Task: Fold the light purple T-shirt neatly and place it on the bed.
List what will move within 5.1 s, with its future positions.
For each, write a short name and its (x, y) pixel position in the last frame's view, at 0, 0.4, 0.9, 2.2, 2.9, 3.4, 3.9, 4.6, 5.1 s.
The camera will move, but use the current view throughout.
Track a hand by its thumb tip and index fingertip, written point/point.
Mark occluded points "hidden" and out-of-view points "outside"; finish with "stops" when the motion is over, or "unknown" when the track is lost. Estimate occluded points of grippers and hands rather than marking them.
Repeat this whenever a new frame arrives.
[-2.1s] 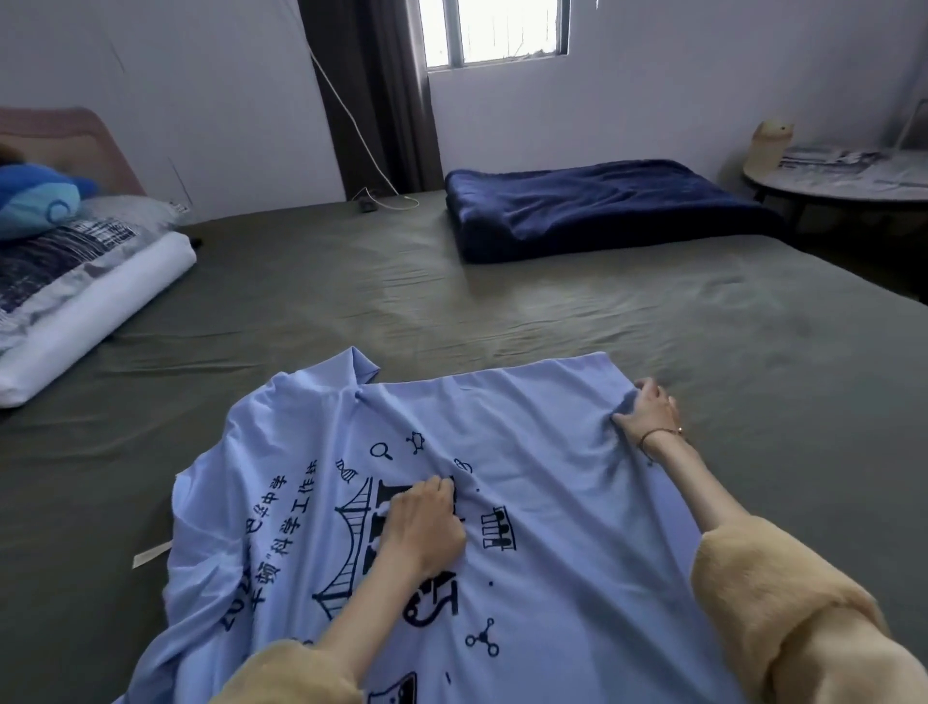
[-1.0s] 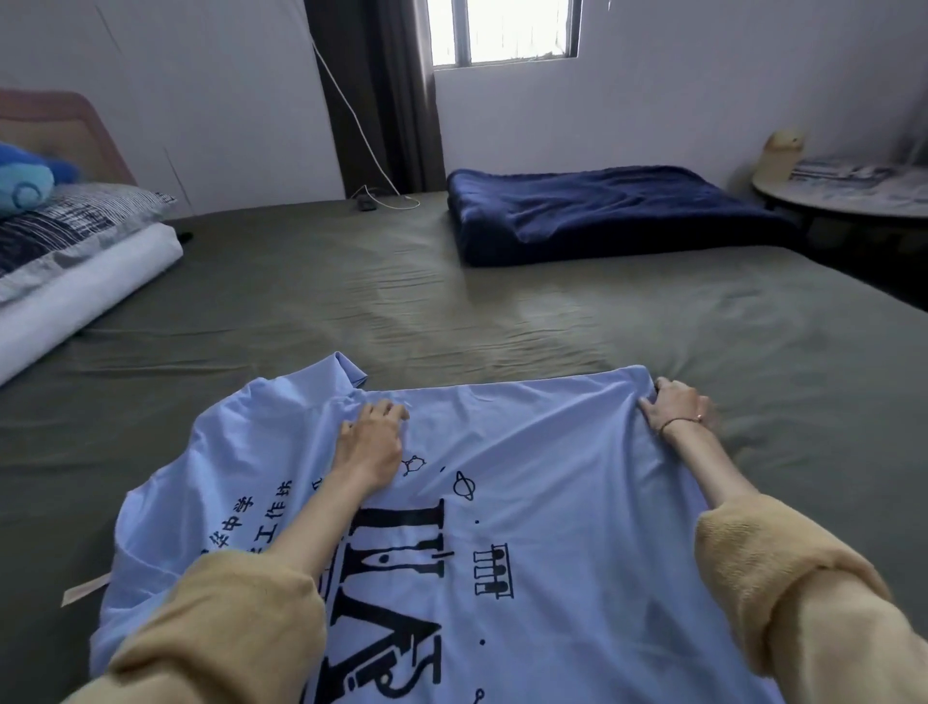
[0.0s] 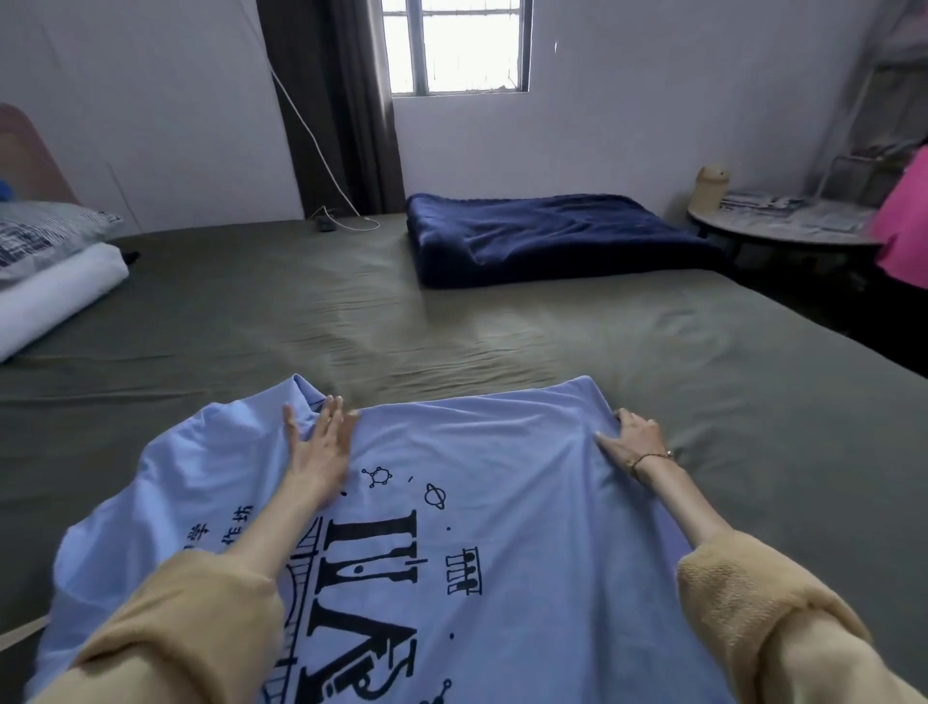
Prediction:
light purple printed T-shirt: (418, 578) (412, 603) (420, 693) outside outside outside outside outside (399, 626)
left hand: (336, 448)/(355, 400) (374, 560)/(388, 527) outside outside outside outside outside outside (34, 598)/(25, 614)
right hand: (597, 429)/(617, 423) (658, 517)/(696, 498) outside outside outside outside outside outside (276, 584)/(275, 561)

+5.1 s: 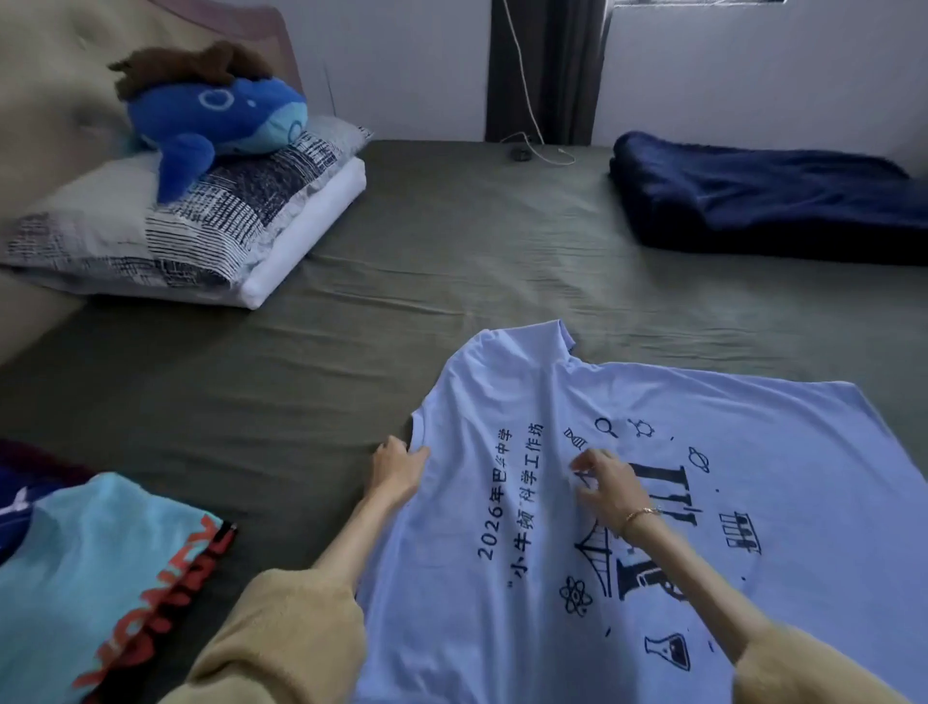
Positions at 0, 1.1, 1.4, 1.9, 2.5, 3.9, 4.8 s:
light purple printed T-shirt: (689, 544) (576, 414) (535, 399) (561, 393) (598, 431) (611, 470) (618, 488)
left hand: (421, 448)/(405, 455) (445, 349)/(430, 348) (427, 333)/(422, 339) (422, 324)/(415, 342) (528, 293)/(521, 295) (584, 340)/(565, 345) (592, 335)/(580, 341)
right hand: (583, 486)/(573, 468) (514, 299)/(529, 289) (495, 284)/(506, 274) (531, 292)/(533, 288) (550, 338)/(564, 342) (728, 374)/(739, 372) (776, 358)/(785, 363)

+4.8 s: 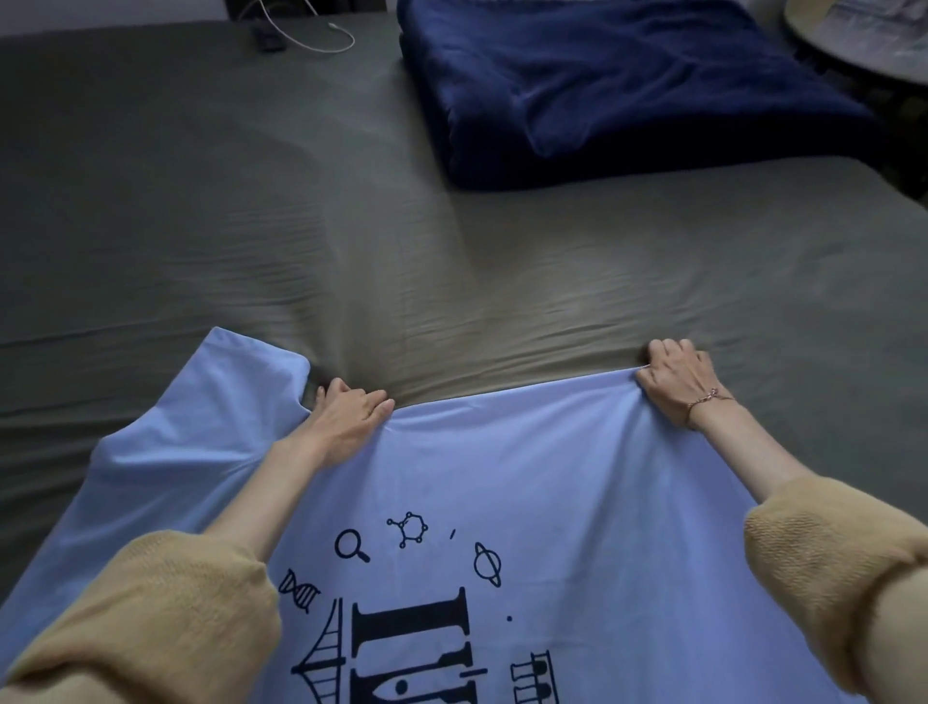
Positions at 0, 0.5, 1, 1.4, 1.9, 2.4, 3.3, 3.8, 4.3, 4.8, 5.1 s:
light purple printed T-shirt: (471, 610) (461, 642) outside outside outside (365, 621) (350, 603) (373, 682) outside outside outside
left hand: (389, 394)/(367, 419) (300, 515)/(284, 443) outside/(9, 632) outside outside (72, 521)/(88, 516) (78, 505)/(81, 511) outside outside outside outside
right hand: (642, 360)/(653, 360) (520, 449)/(519, 448) outside outside (99, 586)/(91, 541) (243, 380)/(242, 374) (248, 323)/(263, 315) (169, 537)/(147, 518) outside outside outside

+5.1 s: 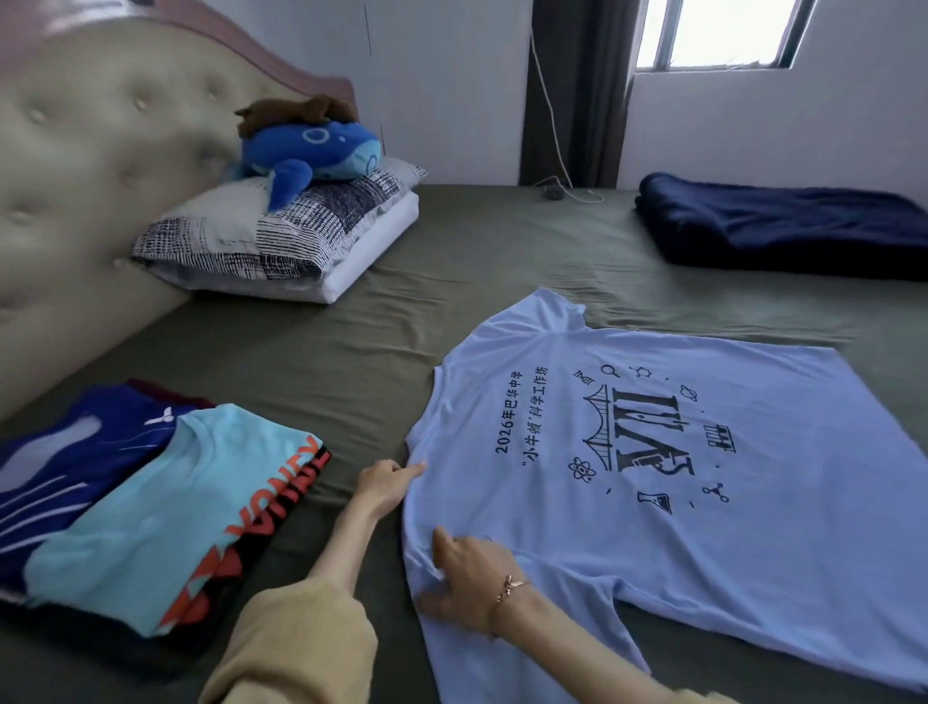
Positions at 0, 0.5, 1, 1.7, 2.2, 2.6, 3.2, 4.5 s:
light purple printed T-shirt: (682, 447) (688, 466) (698, 489) (709, 508) (710, 504) (707, 496) (709, 499) (714, 491)
left hand: (422, 462)/(408, 488) (412, 501)/(394, 525) (421, 573)/(407, 593) (438, 650)/(424, 656) (436, 645)/(425, 650) (422, 667)/(410, 677) (449, 593)/(419, 557) (602, 615)/(617, 586)
right hand: (420, 579)/(441, 542) (447, 660)/(479, 652) outside outside (561, 679)/(524, 635) (649, 614)/(623, 594) (752, 635)/(712, 584) outside

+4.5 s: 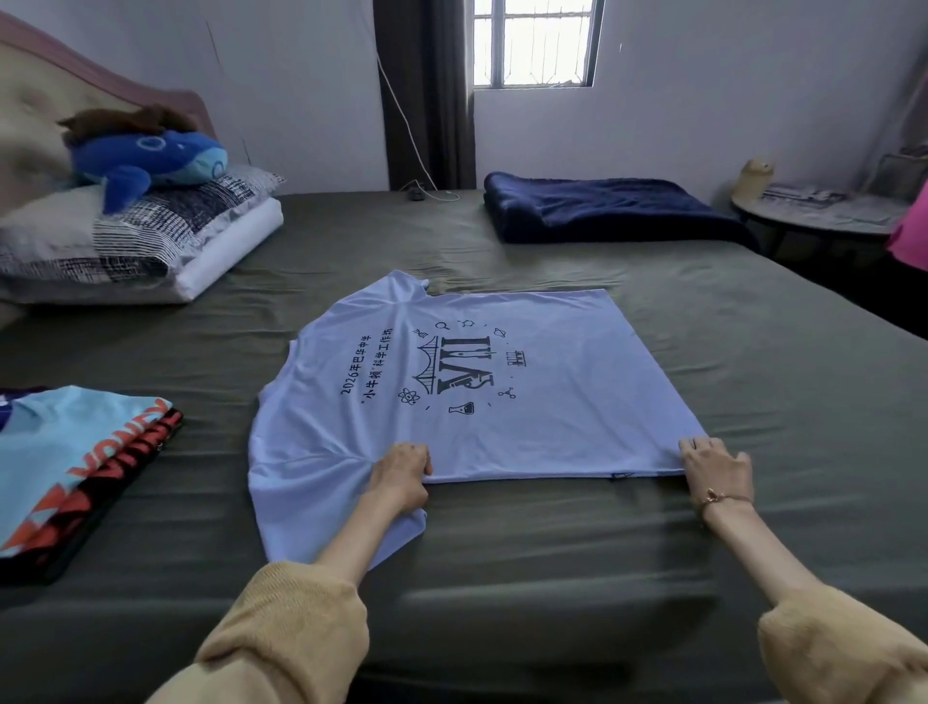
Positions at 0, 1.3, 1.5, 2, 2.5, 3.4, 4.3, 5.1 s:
light purple printed T-shirt: (486, 380) (485, 357) (486, 356) (480, 353) (467, 355) (466, 352) (459, 350) (475, 356)
left hand: (412, 481)/(426, 462) (407, 361)/(399, 364) (417, 360)/(406, 361) (316, 379)/(335, 374) (304, 397)/(304, 389) (306, 378)/(303, 376) (304, 378)/(304, 375) (331, 363)/(310, 365)
right hand: (699, 452)/(681, 440) (654, 369)/(667, 373) (652, 371)/(666, 366) (474, 406)/(462, 391) (379, 380)/(378, 380) (353, 308)/(364, 306) (365, 345)/(368, 346) (420, 361)/(421, 358)

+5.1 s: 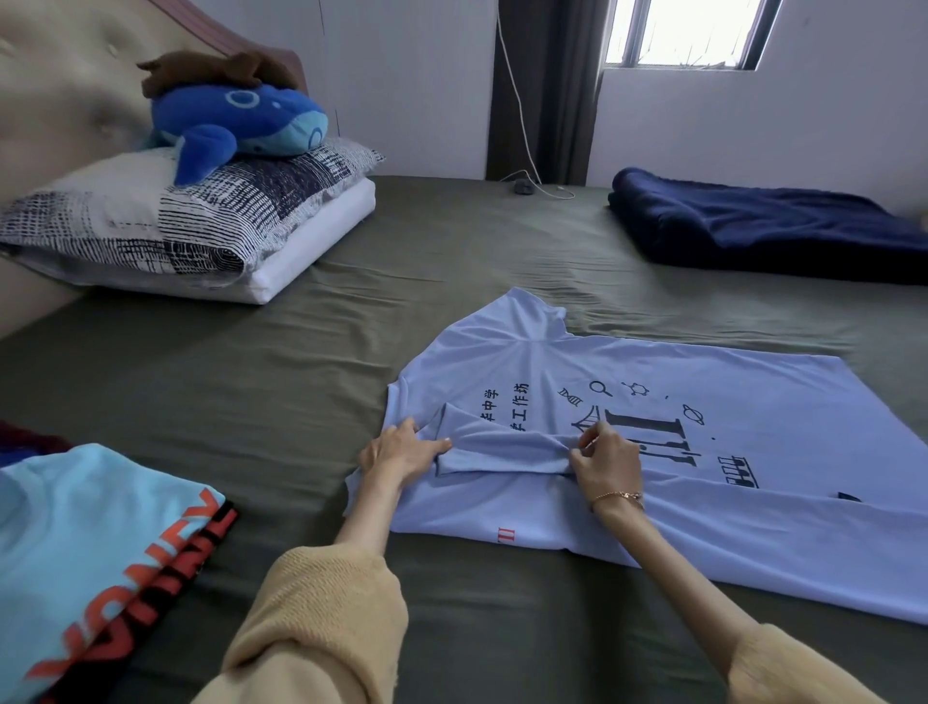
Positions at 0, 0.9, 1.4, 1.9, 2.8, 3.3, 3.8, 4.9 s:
light purple printed T-shirt: (674, 460) (684, 461) (685, 469) (709, 548) outside outside (678, 628) outside
left hand: (447, 434)/(413, 424) (480, 532)/(514, 454) (468, 523)/(510, 464) (434, 647)/(497, 557) outside (568, 607)/(583, 581) (556, 452)/(584, 406) (528, 580)/(527, 551)
right hand: (578, 449)/(580, 446) (912, 628)/(830, 516) (915, 650)/(848, 527) outside/(899, 619) outside outside/(916, 645) (832, 475)/(793, 422) outside

